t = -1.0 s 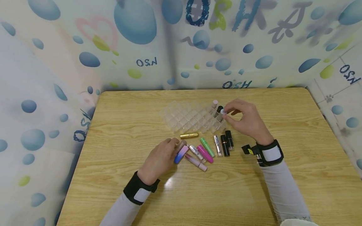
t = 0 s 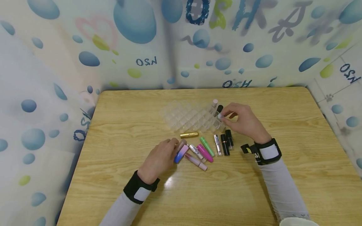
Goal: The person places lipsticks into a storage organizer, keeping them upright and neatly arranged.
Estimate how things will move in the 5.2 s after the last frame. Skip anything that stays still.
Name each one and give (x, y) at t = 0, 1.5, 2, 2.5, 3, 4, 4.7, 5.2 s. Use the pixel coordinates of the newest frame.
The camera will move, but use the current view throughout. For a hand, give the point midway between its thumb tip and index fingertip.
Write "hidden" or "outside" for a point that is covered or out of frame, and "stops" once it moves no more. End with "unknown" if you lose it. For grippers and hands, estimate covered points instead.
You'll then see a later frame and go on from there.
nude beige lipstick: (181, 145) (179, 142) (183, 141) (186, 140) (188, 139) (190, 142) (189, 141) (196, 133)
left hand: (175, 148) (171, 146) (176, 143) (178, 142) (180, 142) (188, 146) (188, 145) (172, 127)
right hand: (219, 118) (208, 124) (196, 135) (188, 142) (190, 140) (187, 142) (187, 142) (195, 132)

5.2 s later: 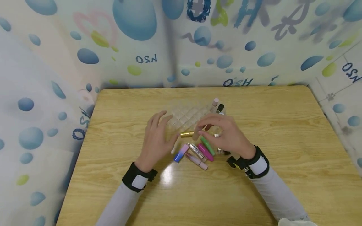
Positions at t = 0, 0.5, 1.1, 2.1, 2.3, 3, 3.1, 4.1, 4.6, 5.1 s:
nude beige lipstick: (197, 132) (205, 119) (205, 104) (205, 100) (205, 101) (204, 105) stops
left hand: (173, 126) (169, 122) (169, 121) (169, 122) (169, 122) (169, 122) (169, 122) (174, 132) (180, 153) (176, 152)
right hand: (195, 131) (205, 116) (204, 100) (203, 97) (202, 100) (202, 104) (202, 103) (203, 122) (196, 134) (194, 142)

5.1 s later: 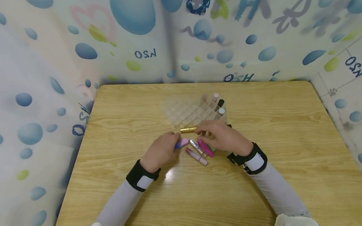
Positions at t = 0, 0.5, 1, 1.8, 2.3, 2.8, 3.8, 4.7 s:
blue and pink gradient lipstick: (181, 144) (180, 137) (184, 137) (188, 137) (190, 138) (190, 137) (207, 117) (212, 99)
left hand: (176, 148) (173, 140) (178, 138) (183, 139) (187, 141) (188, 141) (170, 117) (170, 118)
right hand: (193, 137) (192, 136) (189, 139) (189, 138) (187, 139) (186, 139) (205, 116) (209, 94)

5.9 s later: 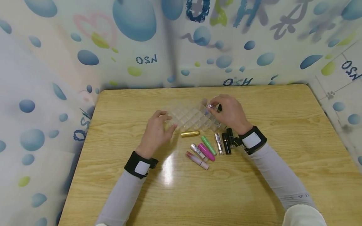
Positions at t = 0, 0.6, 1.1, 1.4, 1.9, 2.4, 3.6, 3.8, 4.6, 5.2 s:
pale pink lipstick with mauve base: (197, 161) (197, 161) (197, 161) (197, 161) (198, 160) (198, 161) (204, 150) (204, 150) (201, 146) (214, 128)
left hand: (171, 122) (171, 122) (178, 137) (187, 153) (189, 158) (191, 160) (195, 154) (197, 155) (198, 153) (176, 124)
right hand: (206, 108) (203, 116) (195, 153) (198, 162) (202, 167) (202, 165) (204, 153) (203, 152) (198, 146) (213, 125)

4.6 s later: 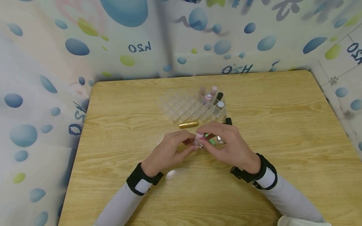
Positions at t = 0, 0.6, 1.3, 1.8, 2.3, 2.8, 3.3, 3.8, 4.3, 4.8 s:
pale pink lipstick with mauve base: (199, 139) (212, 120) (216, 96) (216, 96) (214, 102) stops
left hand: (196, 146) (173, 116) (168, 113) (169, 113) (168, 113) (169, 114) (169, 113) (177, 117) (190, 139) (190, 143)
right hand: (195, 139) (211, 117) (216, 93) (215, 91) (212, 99) (212, 101) (213, 101) (205, 113) (200, 124) (200, 125)

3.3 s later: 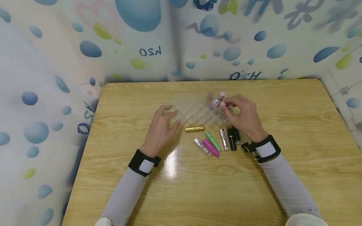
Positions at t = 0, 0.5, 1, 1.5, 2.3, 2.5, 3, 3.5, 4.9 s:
silver patterned lipstick: (203, 147) (203, 147) (203, 147) (203, 149) (198, 140) (198, 137) (198, 136) (202, 135) (218, 114)
left hand: (176, 116) (184, 120) (196, 143) (196, 147) (195, 142) (194, 140) (197, 139) (201, 139) (175, 117)
right hand: (221, 106) (213, 117) (208, 128) (207, 130) (200, 133) (200, 139) (202, 137) (200, 135) (216, 112)

